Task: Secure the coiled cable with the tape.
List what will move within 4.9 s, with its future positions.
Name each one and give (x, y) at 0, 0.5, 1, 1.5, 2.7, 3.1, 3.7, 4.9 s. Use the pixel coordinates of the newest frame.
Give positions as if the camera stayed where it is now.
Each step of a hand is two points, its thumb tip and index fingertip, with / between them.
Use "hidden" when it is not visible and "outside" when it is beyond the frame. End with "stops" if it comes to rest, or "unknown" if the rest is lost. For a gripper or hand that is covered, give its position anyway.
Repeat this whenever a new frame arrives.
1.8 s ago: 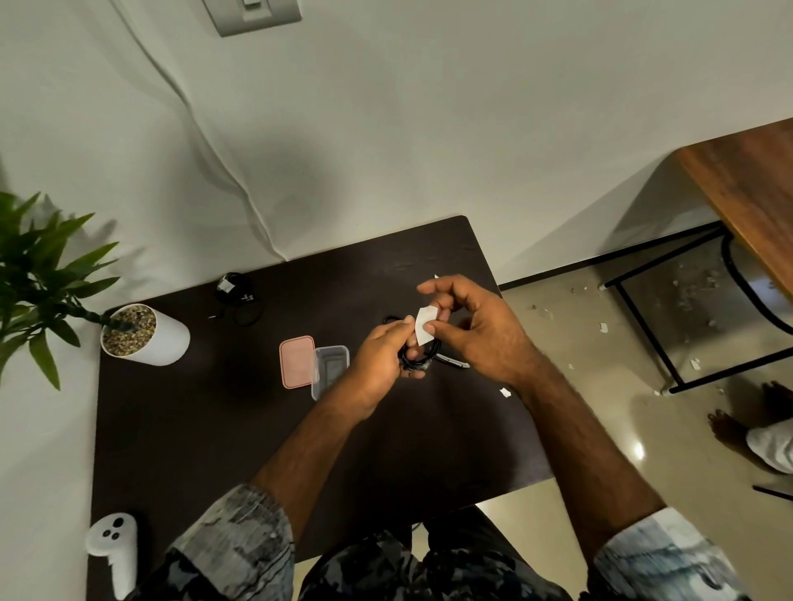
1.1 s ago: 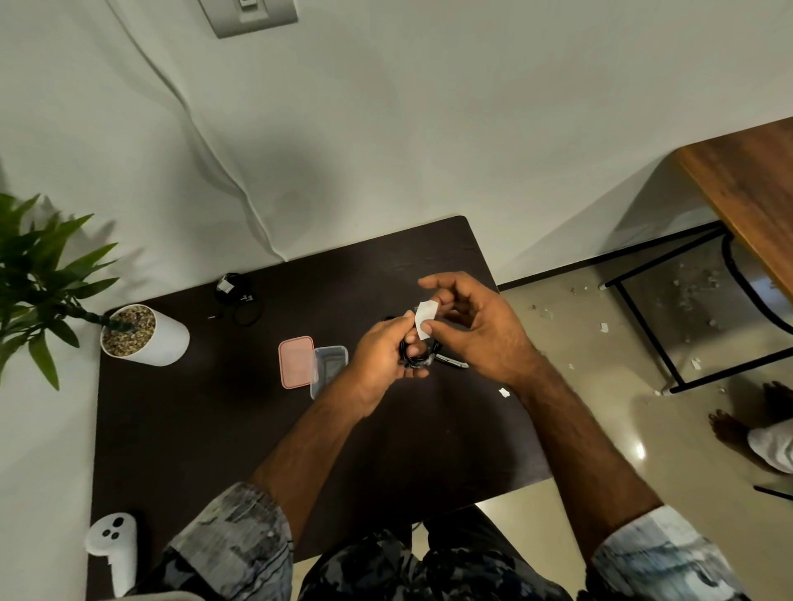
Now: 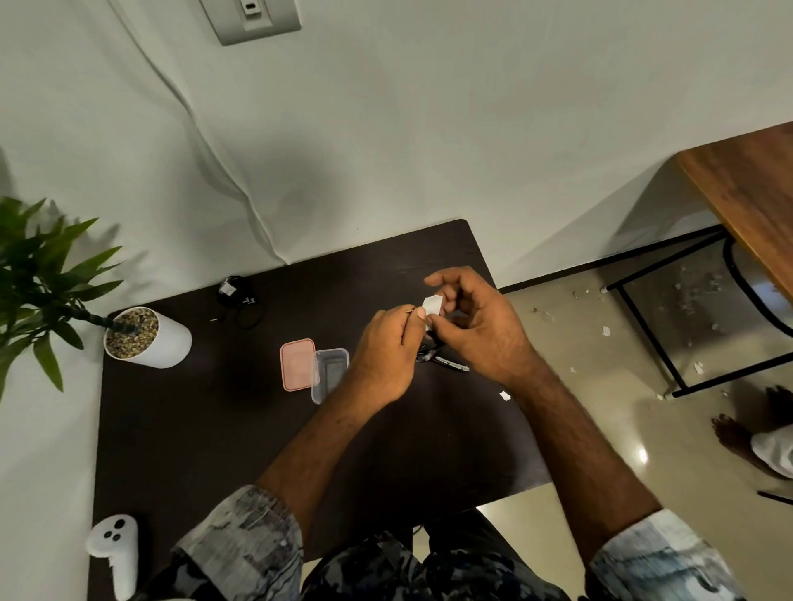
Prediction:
coiled black cable: (425, 346) (421, 344) (422, 342) (419, 344) (403, 348) (404, 362) (389, 373) (391, 362)
white piece of tape: (431, 305) (421, 301) (422, 318) (424, 320) (409, 330) (406, 340) (386, 354) (397, 342)
left hand: (419, 311)/(425, 337) (411, 305)/(423, 334) (410, 312)/(410, 331) (410, 320)/(402, 318) (397, 321)/(409, 335) (404, 344)/(404, 337) (376, 351)/(382, 346) (386, 339)/(390, 327)
right hand: (431, 318)/(428, 282) (428, 316)/(433, 306) (425, 324)/(423, 313) (427, 331)/(425, 327) (409, 341)/(410, 328) (406, 347)/(408, 337) (390, 352)/(387, 346) (393, 354)/(396, 339)

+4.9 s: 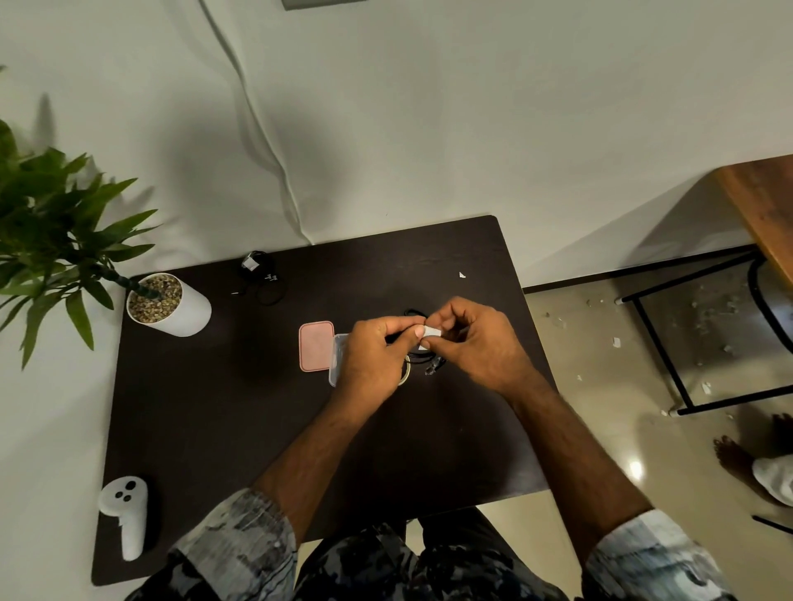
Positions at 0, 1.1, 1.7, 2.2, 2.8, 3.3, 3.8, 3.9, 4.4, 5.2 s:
coiled black cable: (423, 352) (423, 359) (430, 360) (426, 360) (417, 346) (423, 351) (430, 348) (433, 347) (441, 330) (463, 304)
left hand: (419, 329)/(424, 317) (425, 325)/(428, 345) (438, 333)/(427, 342) (434, 335)/(427, 334) (423, 320)/(427, 324) (419, 322)/(429, 325) (422, 315)/(432, 315) (422, 314)/(429, 309) (397, 304)/(421, 313) (429, 308)/(433, 278)
right hand: (425, 344)/(430, 330) (438, 351)/(448, 341) (448, 337)/(456, 340) (443, 340)/(449, 340) (437, 342)/(436, 331) (433, 339)/(436, 330) (434, 328)/(435, 322) (435, 326)/(436, 321) (454, 309)/(459, 312) (471, 284)/(464, 279)

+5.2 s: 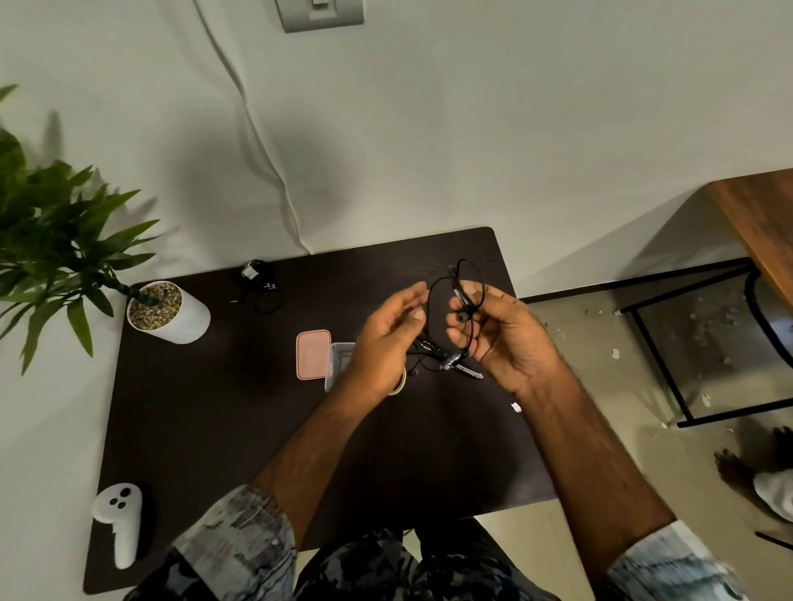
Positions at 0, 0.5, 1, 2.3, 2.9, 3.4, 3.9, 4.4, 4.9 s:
coiled black cable: (454, 315) (457, 341) (437, 329) (401, 315) (373, 291) (354, 277) (414, 342) (414, 354) (385, 309)
white piece of tape: hidden hidden (411, 293) hidden (351, 264) (324, 255) (410, 312) (415, 328) (368, 286)
left hand: (421, 318)/(425, 289) (429, 302)/(436, 298) (406, 301)/(418, 314) (379, 286)/(395, 306) (350, 272)/(371, 277) (329, 265)/(343, 256) (401, 308)/(419, 325) (405, 305)/(417, 348) (363, 289)/(382, 303)
right hand: (462, 296)/(455, 290) (439, 304)/(438, 306) (455, 296)/(452, 321) (425, 347)/(431, 322) (436, 333)/(427, 347) (436, 337)/(433, 351) (405, 336)/(401, 334) (433, 308)/(445, 320) (439, 345)/(447, 362)

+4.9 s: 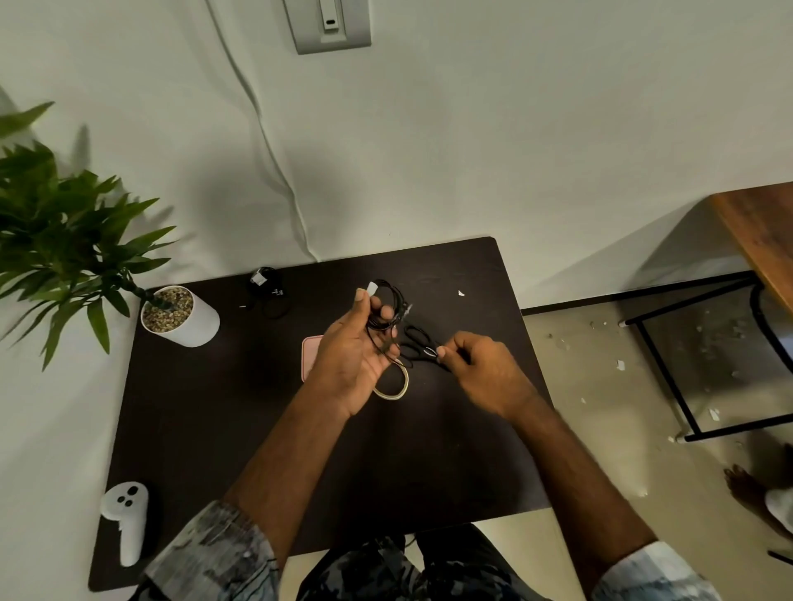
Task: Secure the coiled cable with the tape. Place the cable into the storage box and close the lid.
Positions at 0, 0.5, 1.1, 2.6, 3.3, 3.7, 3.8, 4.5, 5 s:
coiled black cable: (388, 312) (386, 300) (419, 355) (374, 377) (349, 371) (347, 369) (347, 371) (346, 380) (346, 381)
white piece of tape: (372, 289) (369, 284) hidden (379, 364) hidden hidden hidden hidden hidden
clear plastic box: (340, 358) (340, 358) (340, 358) (340, 358) (340, 358) (330, 353) (329, 353) (324, 361) (323, 363)
left hand: (367, 292)/(385, 306) (380, 301)/(396, 299) (411, 323)/(423, 350) (365, 372)/(376, 369) (339, 367)/(339, 358) (342, 365)/(346, 363) (341, 367)/(345, 362) (332, 378)/(332, 372) (327, 371)/(319, 372)
right hand: (440, 348)/(447, 365) (405, 350)/(403, 341) (419, 328)/(423, 325) (386, 370)/(385, 366) (361, 364)/(361, 364) (354, 369)/(357, 370) (356, 373)/(357, 373) (359, 388)/(364, 376) (355, 391)/(362, 386)

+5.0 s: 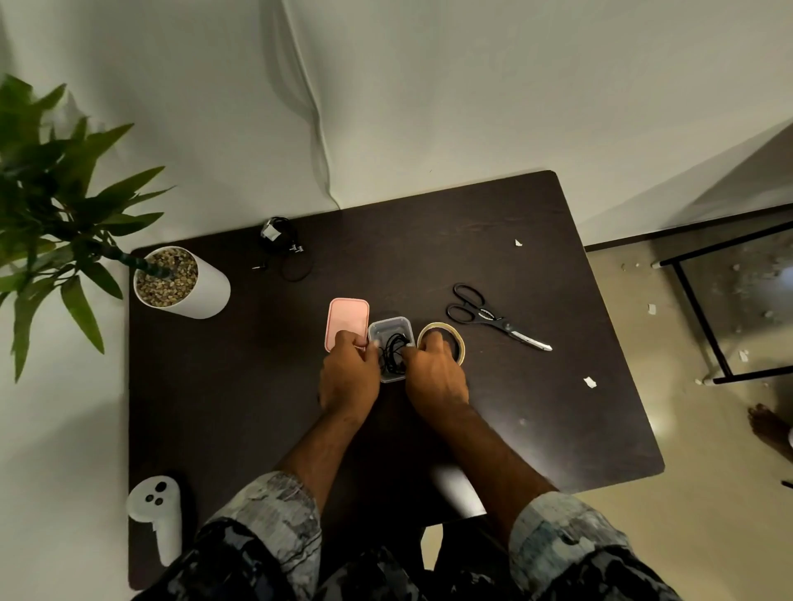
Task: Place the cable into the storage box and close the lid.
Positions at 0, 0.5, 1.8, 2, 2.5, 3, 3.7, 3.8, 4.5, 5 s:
pink lid: (347, 323) (346, 331) (395, 362) (404, 359) (399, 349) (401, 349) (396, 350) (391, 351) (394, 354) (398, 350)
roll of masking tape: (441, 343) (441, 343) (441, 343) (441, 343) (441, 343) (441, 343) (437, 344) (445, 338) (495, 281) (458, 301)
black-handled scissors: (491, 317) (491, 317) (491, 317) (491, 317) (491, 317) (491, 317) (491, 317) (491, 317) (522, 278) (546, 257)
left hand: (373, 346)/(364, 347) (354, 373)/(346, 362) (379, 342)/(378, 311) (374, 347)/(362, 329) (385, 353)/(377, 350) (384, 356)/(369, 318) (379, 366)/(367, 346) (374, 367)/(364, 351) (378, 374)/(369, 361) (378, 374)/(368, 362)
right hand: (406, 366)/(412, 358) (408, 359)/(409, 352) (406, 357)/(406, 353) (422, 355)/(421, 352) (419, 343)/(421, 341) (422, 345)/(421, 315) (438, 346)/(440, 332) (448, 358)/(449, 333) (517, 327)/(511, 295) (556, 309)/(541, 273)

